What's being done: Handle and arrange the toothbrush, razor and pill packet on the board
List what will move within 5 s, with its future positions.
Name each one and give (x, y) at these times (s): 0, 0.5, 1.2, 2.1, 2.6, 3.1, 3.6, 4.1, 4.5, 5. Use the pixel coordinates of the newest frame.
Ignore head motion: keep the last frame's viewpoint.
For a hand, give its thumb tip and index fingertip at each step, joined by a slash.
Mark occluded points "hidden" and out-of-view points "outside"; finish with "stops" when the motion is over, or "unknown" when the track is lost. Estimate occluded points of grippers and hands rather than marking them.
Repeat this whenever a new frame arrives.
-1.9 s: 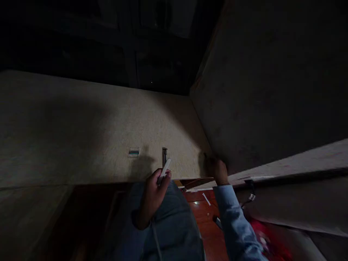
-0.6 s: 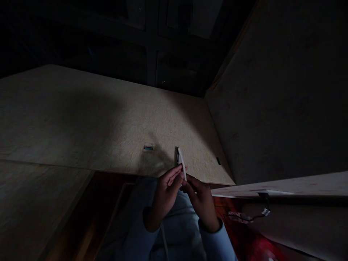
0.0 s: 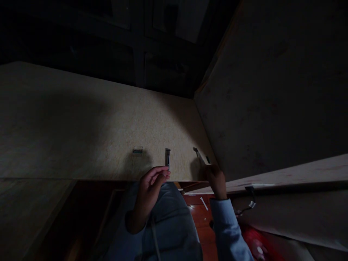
clear plastic packet: (138, 150) (138, 150) (138, 150) (138, 150) (137, 152) (138, 154) (156, 163) (162, 167) (167, 169) (187, 160)
razor blade cartridge: (138, 151) (138, 151) (138, 151) (138, 151) (137, 152) (138, 155) (157, 162) (163, 167) (171, 169) (198, 171)
left hand: (168, 171)/(168, 169) (173, 176)/(174, 173) (174, 176)/(174, 174) (169, 174)/(170, 172) (139, 157)/(133, 146) (143, 157)/(137, 146) (161, 166)/(158, 153) (162, 170)/(164, 156) (167, 170)/(167, 156) (187, 161)/(186, 150)
right hand: (207, 166)/(204, 168) (201, 163)/(203, 165) (209, 163)/(209, 161) (210, 163)/(209, 164) (210, 171)/(210, 168) (210, 171)/(210, 169) (190, 170)/(189, 167) (166, 168)/(160, 164) (171, 168)/(168, 168) (198, 174)/(198, 173)

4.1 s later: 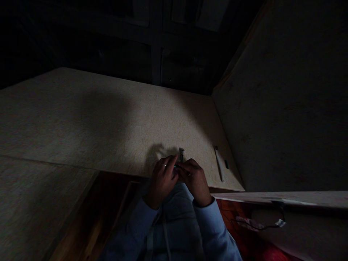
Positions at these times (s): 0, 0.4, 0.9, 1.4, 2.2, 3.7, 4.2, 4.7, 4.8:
metal razor handle: (181, 156) (181, 156) (181, 156) (181, 156) (176, 161) (173, 178) (177, 174) (182, 183) (182, 184)
clear plastic packet: (176, 167) (180, 170) (202, 163) (210, 157) (206, 159) stops
razor blade cartridge: (177, 167) (185, 170) (218, 177) (223, 175) (211, 177) (187, 173) (200, 172) (194, 185) (193, 186)
left hand: (175, 170)/(178, 156) (180, 171)/(181, 157) (202, 163)/(201, 151) (209, 161)/(207, 148) (180, 162)/(178, 162) (184, 171)/(187, 173) (177, 161)/(189, 170) (183, 182)/(182, 194) (182, 182)/(183, 193)
right hand: (179, 169)/(173, 164) (185, 169)/(181, 169) (215, 180)/(214, 179) (220, 179)/(217, 178) (210, 179)/(208, 177) (183, 178)/(186, 161) (196, 176)/(197, 162) (194, 192)/(191, 169) (193, 194)/(189, 171)

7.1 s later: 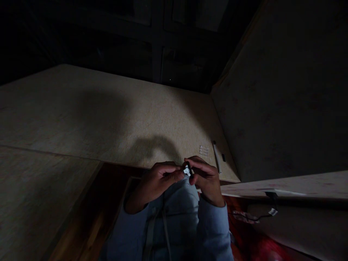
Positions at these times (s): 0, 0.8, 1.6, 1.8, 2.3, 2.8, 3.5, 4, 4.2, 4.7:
metal razor handle: (183, 171) (183, 169) (182, 163) (183, 163) (170, 151) (179, 160) (194, 146) (198, 147) (198, 148) (200, 150)
razor blade cartridge: (190, 169) (191, 168) (190, 163) (190, 160) (175, 141) (180, 144) (195, 141) (198, 141) stops
left hand: (185, 172)/(182, 184) (185, 171)/(186, 179) (183, 160)/(180, 173) (184, 158)/(175, 173) (173, 150)/(174, 151) (185, 152)/(181, 153) (196, 146)/(196, 148) (200, 147)/(199, 147) (200, 147)/(199, 147) (202, 148)/(200, 144)
right hand: (189, 180)/(187, 163) (192, 178)/(188, 160) (187, 170)/(188, 157) (188, 166)/(190, 159) (207, 156)/(204, 159) (200, 153)/(197, 156) (210, 153)/(206, 156) (205, 158)/(203, 153) (205, 158)/(199, 158) (207, 160)/(205, 160)

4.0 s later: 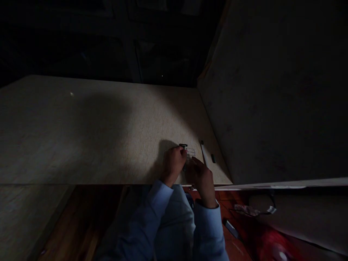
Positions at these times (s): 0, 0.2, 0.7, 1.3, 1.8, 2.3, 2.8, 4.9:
metal razor handle: (184, 152) (184, 152) (187, 155) (187, 156) (188, 158) stops
left hand: (186, 151)/(186, 151) (187, 151)/(186, 151) (188, 152)/(186, 147) (191, 151)/(188, 147) (185, 155)/(187, 149) (160, 157)/(164, 153) (149, 155)/(153, 153) unknown
right hand: (191, 164)/(190, 158) (191, 164)/(186, 164) (195, 165)/(193, 165) (200, 165)/(199, 160) (199, 175)/(196, 169) (174, 176)/(169, 175) (166, 171)/(164, 171) (139, 172)/(140, 168)

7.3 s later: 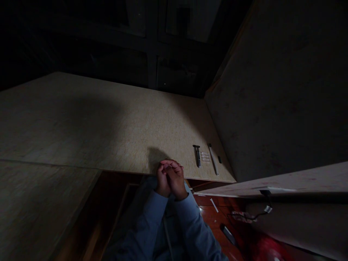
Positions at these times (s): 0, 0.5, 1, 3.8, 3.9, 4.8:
right hand: (164, 164)/(161, 162) (164, 162)/(161, 160) (166, 160)/(162, 159) (178, 163)/(176, 161) (178, 163)/(175, 161) (225, 164)/(224, 162)

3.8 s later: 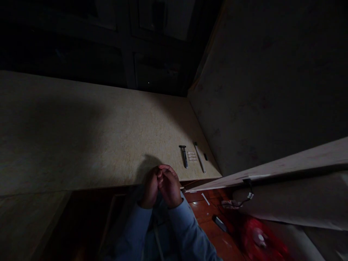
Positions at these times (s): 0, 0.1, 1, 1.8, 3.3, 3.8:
right hand: (163, 169)/(161, 167) (164, 169)/(161, 167) (211, 162)/(210, 160) (204, 166)/(202, 162) stops

